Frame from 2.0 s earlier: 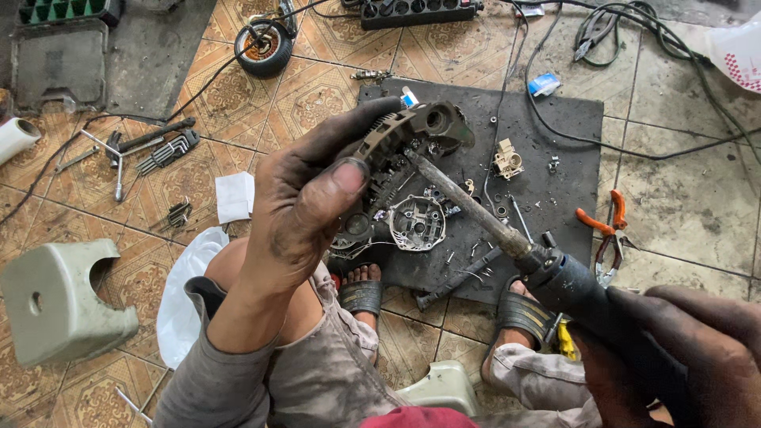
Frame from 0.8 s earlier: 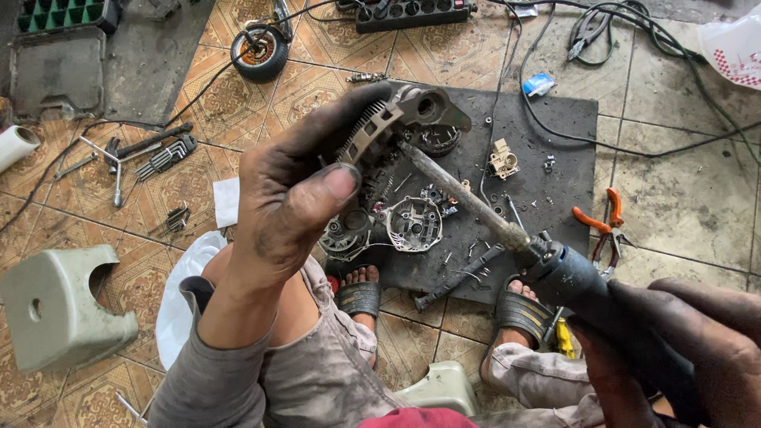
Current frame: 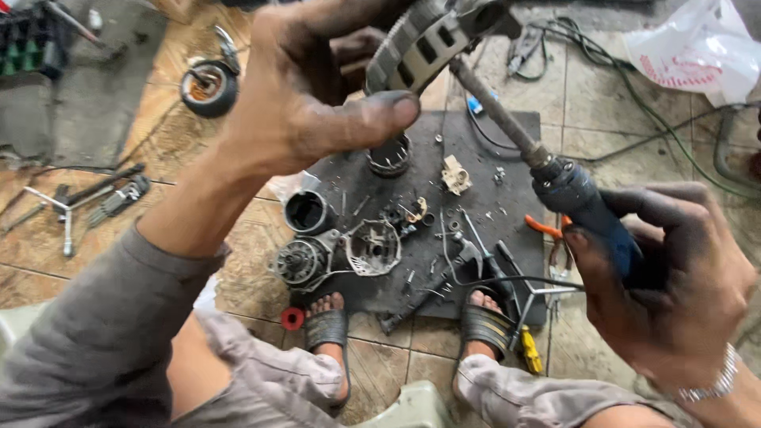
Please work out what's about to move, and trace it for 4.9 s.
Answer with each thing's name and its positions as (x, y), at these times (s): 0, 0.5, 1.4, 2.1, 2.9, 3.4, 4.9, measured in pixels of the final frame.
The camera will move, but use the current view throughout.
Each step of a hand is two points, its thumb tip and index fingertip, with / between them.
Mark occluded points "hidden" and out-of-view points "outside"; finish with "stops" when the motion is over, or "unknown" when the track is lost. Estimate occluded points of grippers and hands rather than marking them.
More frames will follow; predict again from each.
curved metal alternator rectifier: (426, 45) (422, 201) (403, 155) (249, 239) (288, 209) (303, 202) (300, 214)
blue-handled soldering iron: (556, 181) (557, 240) (542, 227) (535, 303) (442, 320) (445, 316) (447, 325)
left hand: (414, 122)/(416, 14) (418, 203)/(447, 177) (400, 142)/(409, 146) (219, 242)/(285, 253) (270, 242)/(291, 190) (262, 232)/(279, 180) (262, 228)/(286, 184)
right hand: (576, 235)/(625, 201) (565, 264)/(577, 256) (559, 260)/(567, 246) (577, 374)/(598, 328) (469, 376)/(484, 351) (466, 380)/(500, 344) (468, 370)/(498, 352)

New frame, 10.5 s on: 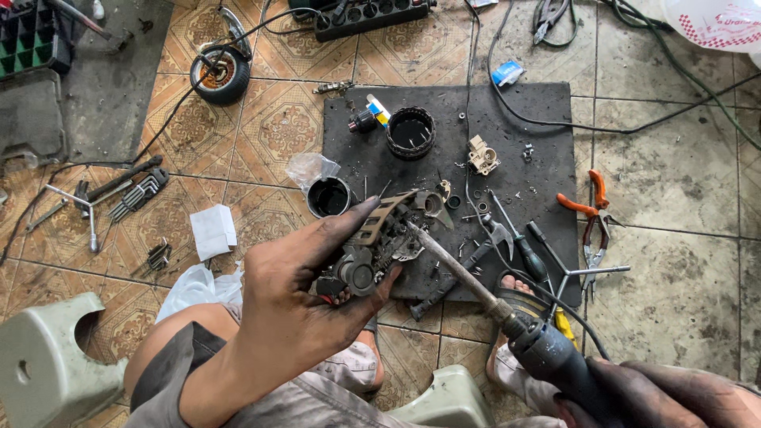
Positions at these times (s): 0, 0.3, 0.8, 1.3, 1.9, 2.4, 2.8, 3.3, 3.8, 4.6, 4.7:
curved metal alternator rectifier: (384, 235) (383, 238) (380, 236) (383, 226) (351, 210) (354, 234) (351, 249) (359, 264) (358, 271) (373, 263) (375, 266)
blue-handled soldering iron: (533, 341) (524, 341) (514, 336) (525, 326) (631, 299) (648, 297) (655, 307) (636, 326) (597, 325) (557, 336) (555, 340)
left hand: (393, 281)/(374, 210) (392, 279)/(371, 214) (389, 279)/(371, 212) (392, 267)/(369, 198) (348, 257)/(337, 196) (350, 287)/(337, 212) (357, 301)/(340, 225) (340, 293)/(349, 237) (339, 277)/(370, 190) (370, 269)/(396, 183) (373, 271)/(400, 186)
right hand: (566, 406)/(592, 362) (550, 406)/(577, 359) (547, 408)/(552, 353) (552, 387)/(583, 338) (672, 351)/(667, 319) (689, 348)/(680, 316) (673, 356)/(680, 315) (686, 367)/(692, 323) (659, 374)/(666, 333) (613, 384)/(620, 345) (608, 385)/(617, 347)

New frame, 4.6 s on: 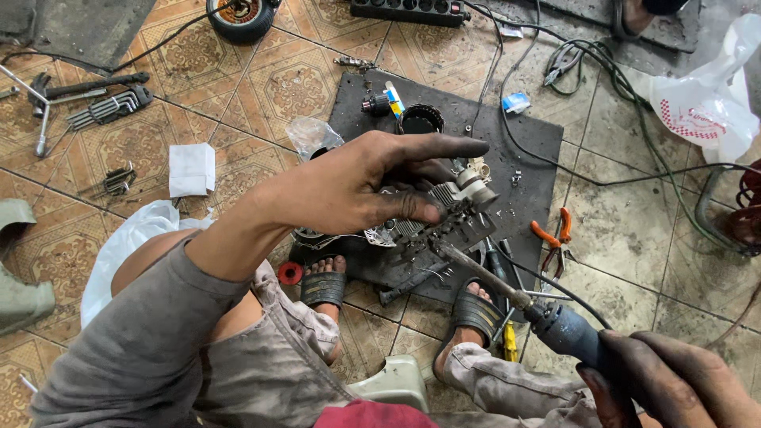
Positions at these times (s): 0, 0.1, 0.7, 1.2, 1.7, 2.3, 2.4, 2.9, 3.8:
curved metal alternator rectifier: (442, 216) (443, 220) (461, 219) (498, 213) (521, 227) (530, 214) (532, 214) (537, 216) (553, 226)
blue-handled soldering iron: (554, 323) (553, 326) (556, 322) (582, 326) (593, 338) (587, 346) (582, 348) (566, 353) (590, 348)
left hand: (440, 221)/(484, 150) (442, 223)/(487, 154) (468, 216)/(524, 158) (505, 210)/(570, 160) (533, 224)/(604, 181) (547, 209)/(609, 162) (546, 206)/(610, 161) (546, 212)/(620, 166) (567, 226)/(638, 187)
right hand: (593, 369)/(610, 336) (591, 368)/(609, 336) (591, 373)/(615, 341) (614, 379)/(629, 352) (631, 397)/(648, 361) (621, 399)/(653, 377) (617, 397)/(648, 378) (595, 412)/(635, 388) (630, 405)/(657, 377)

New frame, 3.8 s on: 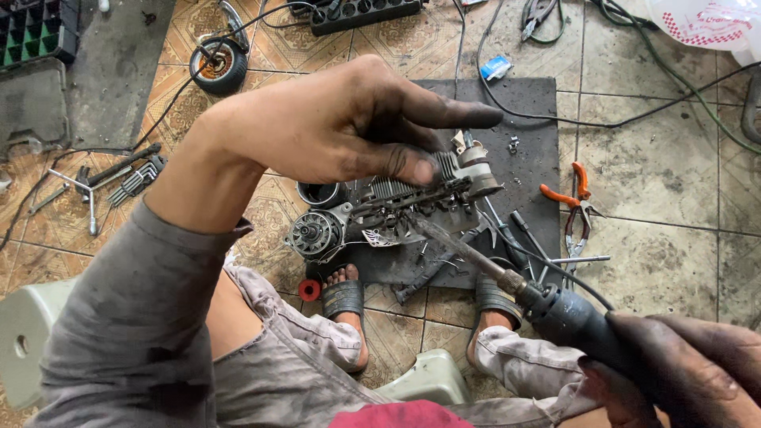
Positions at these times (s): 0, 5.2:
curved metal alternator rectifier: (426, 193) (317, 215)
left hand: (435, 190)/(502, 130) (333, 268)/(271, 234)

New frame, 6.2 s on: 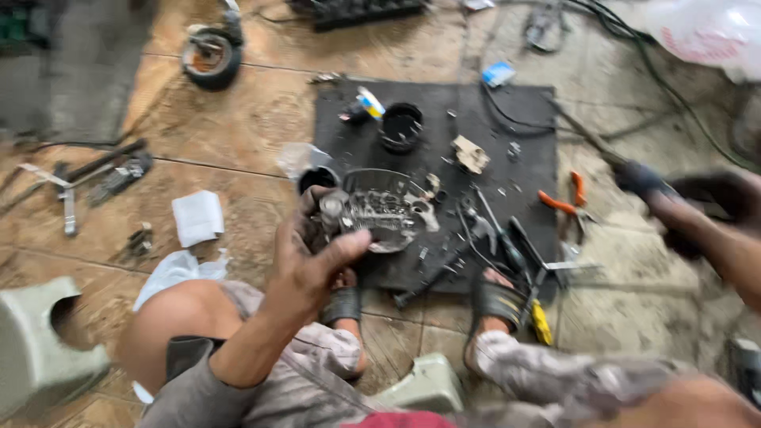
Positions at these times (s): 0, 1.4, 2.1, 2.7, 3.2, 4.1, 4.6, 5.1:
curved metal alternator rectifier: (378, 212) (338, 165) (275, 140) (227, 277) (180, 340) (251, 356) (281, 339) (284, 339)
blue-handled soldering iron: (635, 178) (612, 239) (612, 239) (612, 239) (612, 239) hidden hidden hidden
small scrap of sandpaper: hidden hidden hidden (553, 177) (439, 285) (410, 281) (391, 283) hidden
left hand: (365, 239)/(342, 209) (328, 177)/(322, 169) (246, 162)/(283, 150) (263, 324)/(148, 236) (199, 395)/(152, 292) (219, 396)/(288, 303) (265, 389)/(296, 301) (264, 371)/(300, 299)
right hand: (644, 193)/(650, 195) (555, 230)/(570, 230) (467, 256)/(461, 245) (596, 163)/(545, 174) (516, 253)/(474, 252) (420, 317)/(430, 303) (403, 312)/(411, 315) (420, 310)/(414, 296)

